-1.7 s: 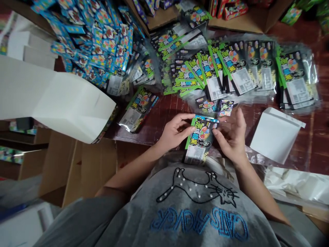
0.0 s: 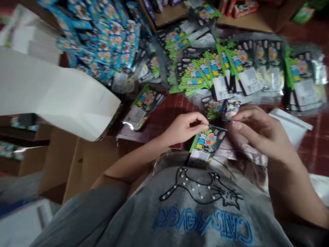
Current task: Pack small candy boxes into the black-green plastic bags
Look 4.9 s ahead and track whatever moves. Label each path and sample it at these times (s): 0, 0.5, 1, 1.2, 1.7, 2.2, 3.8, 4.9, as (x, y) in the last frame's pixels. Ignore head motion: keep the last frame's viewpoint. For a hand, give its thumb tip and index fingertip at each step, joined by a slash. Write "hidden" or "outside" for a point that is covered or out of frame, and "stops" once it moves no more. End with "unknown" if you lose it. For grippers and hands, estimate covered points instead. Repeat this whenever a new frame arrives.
black-green plastic bag: (207, 145) (200, 145) (130, 100) (131, 100) (135, 101) stops
black-green plastic bag: (245, 69) (245, 69) (245, 69) (252, 62) (211, 125) (205, 138) (200, 114) (200, 114)
blue candy box: hidden hidden hidden hidden hidden hidden (221, 131) (214, 135)
purple candy box: (231, 110) (231, 110) (231, 110) (231, 110) (231, 110) (231, 110) hidden (219, 140)
left hand: (210, 129)/(208, 127) (204, 132)/(205, 126) (134, 73)/(127, 65) (156, 71)/(150, 65) (217, 124)/(213, 127) (208, 146)/(205, 139) (217, 136)/(236, 117) outside
right hand: (229, 130)/(229, 123) (209, 129)/(207, 124) (242, 82)/(266, 66) (268, 60)/(269, 62) (222, 118)/(227, 100) (225, 143)/(219, 139) unknown

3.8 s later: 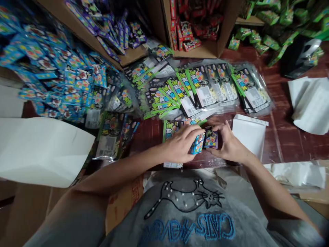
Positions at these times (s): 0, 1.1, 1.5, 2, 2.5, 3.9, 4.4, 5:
black-green plastic bag: (173, 141) (173, 141) (173, 141) (173, 141) (173, 141) (163, 150) stops
blue candy box: (198, 143) (195, 146) (195, 146) hidden hidden (190, 147) (190, 151) (187, 147)
red candy box: hidden hidden (244, 82) (237, 158) (234, 145) (227, 140) stops
green candy box: hidden hidden (261, 81) (261, 143) (238, 147) stops
left hand: (192, 150)/(203, 131) (189, 26)/(192, 21) (222, 107)/(237, 97) (218, 161)/(245, 149) (227, 155)/(225, 131) (171, 160)/(170, 137) stops

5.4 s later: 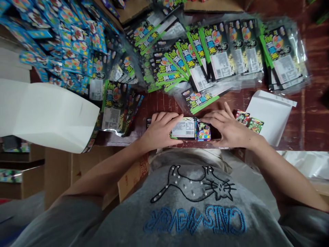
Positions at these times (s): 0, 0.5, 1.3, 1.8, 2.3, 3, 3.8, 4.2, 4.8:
black-green plastic bag: (173, 128) (177, 127) (179, 126) (178, 128) (181, 129) (186, 127) (193, 127) (188, 124) (191, 123)
purple candy box: (204, 131) (210, 134) (211, 122) (209, 127) (207, 129) (206, 127) hidden hidden hidden
red candy box: (242, 118) (242, 118) (242, 118) (242, 118) (242, 118) (242, 118) (230, 138) (215, 126) hidden
green candy box: (255, 126) (255, 126) (255, 126) (255, 126) (255, 126) (255, 126) (241, 140) (221, 132) (217, 125)
left hand: (180, 141)/(181, 116) (182, 140)/(185, 114) (186, 138)/(187, 114) (187, 140)/(188, 114) (190, 140)/(190, 116) (194, 140)/(196, 115) (197, 143)/(204, 116) (198, 139)/(199, 113) (200, 138)/(201, 111)
right hand: (206, 141)/(197, 120) (216, 141)/(207, 119) (215, 134)/(215, 111) (213, 141)/(212, 117) (210, 144)/(211, 120) (210, 144)/(209, 118) (229, 151)/(224, 132) (215, 153)/(218, 114) (214, 141)/(216, 111)

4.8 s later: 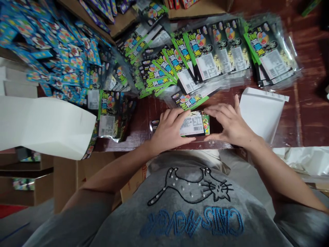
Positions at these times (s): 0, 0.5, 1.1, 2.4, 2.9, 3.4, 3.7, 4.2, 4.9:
black-green plastic bag: (179, 125) (196, 129) (199, 136) (225, 142) (228, 141) (225, 142) (212, 143) (180, 115) (183, 139)
left hand: (193, 139)/(191, 113) (197, 117)/(190, 98) (195, 115)/(196, 110) (241, 128)/(242, 128) (244, 125)/(244, 127) (234, 127)/(234, 126) (222, 130)/(220, 126) (159, 132)/(148, 110) (178, 124)/(174, 115)
right hand: (205, 141)/(204, 111) (212, 113)/(217, 99) (214, 124)/(212, 105) (273, 99)/(272, 93) (305, 112)/(298, 103) (240, 131)/(255, 91) (226, 130)/(252, 98) (208, 121)/(230, 97) (194, 124)/(207, 95)

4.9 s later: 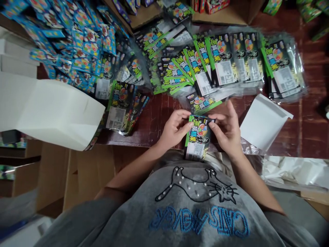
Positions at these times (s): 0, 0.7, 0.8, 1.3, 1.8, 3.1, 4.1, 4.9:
black-green plastic bag: (198, 139) (198, 138) (197, 138) (199, 140) (200, 142) (105, 101) stops
black-green plastic bag: (198, 72) (198, 72) (198, 72) (198, 72) (198, 72) (173, 80) (187, 122) (179, 103)
left hand: (194, 123)/(190, 115) (194, 119)/(193, 112) (196, 120)/(194, 114) (199, 120)/(198, 120) (201, 126)/(200, 123) unknown
right hand: (210, 125)/(228, 99) (209, 124)/(233, 98) (209, 125)/(227, 98) (211, 121)/(223, 96) (207, 127)/(207, 123) (179, 94)/(175, 89) (190, 113)/(189, 108) (181, 87)/(188, 84)

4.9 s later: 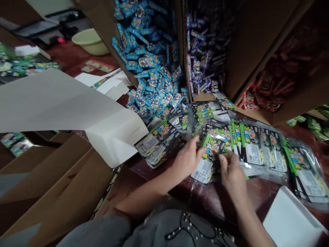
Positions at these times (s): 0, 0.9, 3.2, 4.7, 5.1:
black-green plastic bag: (207, 158) (201, 162) (201, 162) (204, 159) (195, 172)
blue candy box: hidden (197, 136) (230, 183) (230, 183) (234, 184)
purple candy box: hidden (235, 118) (256, 199) (248, 201) (248, 201)
red candy box: hidden hidden (250, 162) (273, 212) (273, 212)
left hand: (201, 145)/(198, 136) (202, 146)/(208, 120) (246, 161)/(256, 150) (210, 170)/(223, 177) (197, 188)/(212, 169)
right hand: (221, 154)/(224, 150) (233, 127)/(234, 121) (248, 204)/(254, 179) (234, 215)/(246, 178) (236, 199)/(241, 178)

